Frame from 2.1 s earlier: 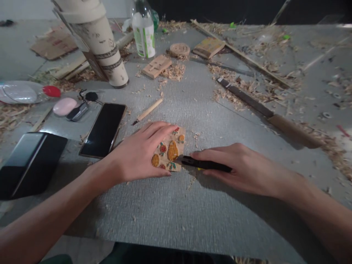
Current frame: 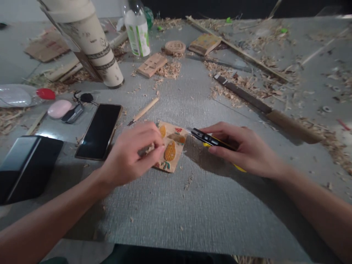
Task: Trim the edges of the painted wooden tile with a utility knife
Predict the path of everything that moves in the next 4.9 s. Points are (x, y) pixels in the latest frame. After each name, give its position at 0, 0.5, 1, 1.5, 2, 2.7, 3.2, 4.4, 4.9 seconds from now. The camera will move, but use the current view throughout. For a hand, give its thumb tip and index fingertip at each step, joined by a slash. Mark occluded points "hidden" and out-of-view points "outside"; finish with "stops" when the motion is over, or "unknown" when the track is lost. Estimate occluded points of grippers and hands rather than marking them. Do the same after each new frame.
black and yellow utility knife: (216, 144) (215, 145) (215, 145) (215, 144) (217, 143) (211, 152) (209, 155) (203, 160) (203, 163)
left hand: (163, 144)/(158, 156) (145, 125)/(153, 127) (166, 174)/(178, 131) (169, 170)/(170, 115) (167, 176)/(168, 115) (168, 167)/(170, 123) (167, 170)/(173, 126) (165, 168)/(171, 126) (169, 167)/(170, 128)

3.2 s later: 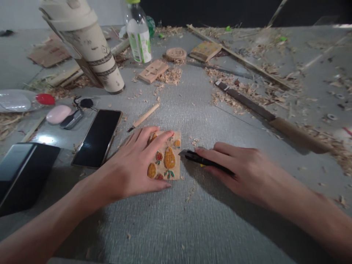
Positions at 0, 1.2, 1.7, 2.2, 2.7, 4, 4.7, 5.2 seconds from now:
black and yellow utility knife: (212, 164) (205, 170) (206, 173) (206, 174) (208, 162) (206, 176) (208, 178) (213, 169)
right hand: (207, 167)/(194, 153) (206, 174)/(193, 162) (210, 178)/(198, 164) (208, 178)/(198, 167) (205, 166)/(195, 157) (200, 178)/(199, 175) (199, 178)/(199, 180) (210, 173)/(201, 167)

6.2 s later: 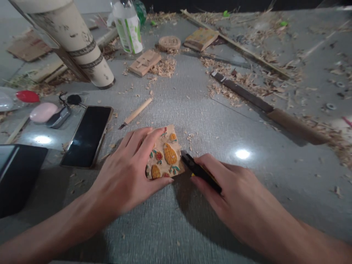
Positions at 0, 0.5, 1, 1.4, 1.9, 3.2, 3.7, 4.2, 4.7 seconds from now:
black and yellow utility knife: (203, 173) (201, 174) (197, 176) (197, 176) (210, 167) (215, 154) stops
left hand: (168, 173)/(168, 130) (164, 172)/(166, 130) (164, 173)/(165, 131) (163, 172)/(165, 131) (164, 171)/(167, 130) (174, 160)/(175, 159) (174, 159)/(172, 164) stops
right hand: (195, 177)/(195, 176) (197, 175)/(195, 176) (199, 179)/(192, 179) (209, 187)/(191, 175) (209, 170)/(199, 161) (206, 152)/(202, 142) stops

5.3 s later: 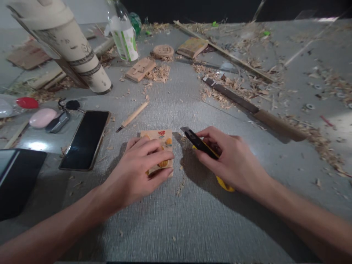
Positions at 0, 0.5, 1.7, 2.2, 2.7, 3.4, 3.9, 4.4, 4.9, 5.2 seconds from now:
painted wooden tile: (156, 153) (155, 154) (158, 150) (172, 157) (175, 154) (176, 154) (175, 153) stops
black and yellow utility knife: (206, 151) (206, 151) (207, 150) (203, 153) (203, 152) (206, 150) (204, 161) (195, 162) stops
left hand: (169, 164)/(172, 162) (165, 162)/(162, 169) (164, 167)/(165, 175) (168, 175)/(167, 187) (157, 163)/(163, 178) (160, 179)/(163, 181) (164, 169)/(171, 143) (163, 164)/(172, 142) (165, 164)/(172, 143) (163, 164)/(169, 145)
right hand: (198, 151)/(195, 143) (198, 151)/(194, 142) (196, 149)/(195, 141) (187, 156)/(192, 143) (189, 154)/(193, 143) (195, 150)/(199, 139) (201, 165)/(204, 169) (196, 164)/(200, 170) (198, 166)/(200, 170) (200, 166)/(201, 169)

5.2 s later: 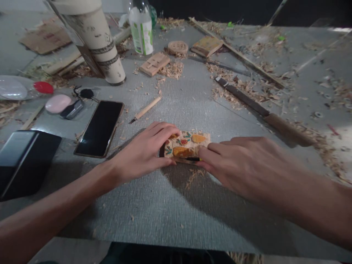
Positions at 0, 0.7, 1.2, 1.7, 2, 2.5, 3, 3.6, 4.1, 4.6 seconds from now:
painted wooden tile: (186, 148) (188, 149) (188, 150) (188, 151) (190, 153) (195, 149) (194, 150) (196, 149) (196, 146) (189, 145)
black and yellow utility knife: (208, 158) (224, 152) (233, 133) (232, 136) (226, 140) (221, 139) (226, 137) (224, 140) (222, 138) (225, 137)
left hand: (174, 157)/(182, 139) (174, 159)/(181, 142) (180, 151)/(180, 148) (176, 155)/(179, 155) (173, 153)/(182, 150) (173, 144)/(173, 151) (168, 140)/(167, 146) (179, 166)/(187, 163) (178, 163)/(183, 155) (177, 165)/(182, 130)
right hand: (210, 162)/(212, 165) (220, 152)/(230, 162) (226, 131)/(226, 139) (226, 135)/(226, 141) (212, 140)/(218, 142) (212, 141)/(217, 142) (217, 139)/(220, 137) (214, 141)/(220, 142) (211, 139)/(218, 137) (218, 136)/(217, 135)

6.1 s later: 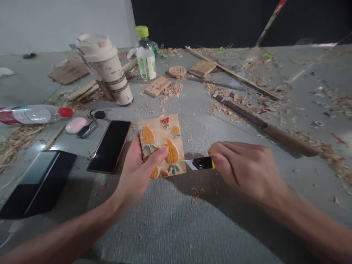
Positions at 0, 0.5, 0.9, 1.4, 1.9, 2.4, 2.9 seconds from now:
black and yellow utility knife: (217, 163) (214, 163) (213, 159) (213, 171) (208, 176) (208, 179) (211, 181)
right hand: (212, 152)/(218, 166) (209, 153)/(216, 166) (212, 145)/(218, 159) (203, 154)/(212, 180) (197, 160)/(209, 185) (195, 163)/(208, 190) (198, 164)/(208, 188)

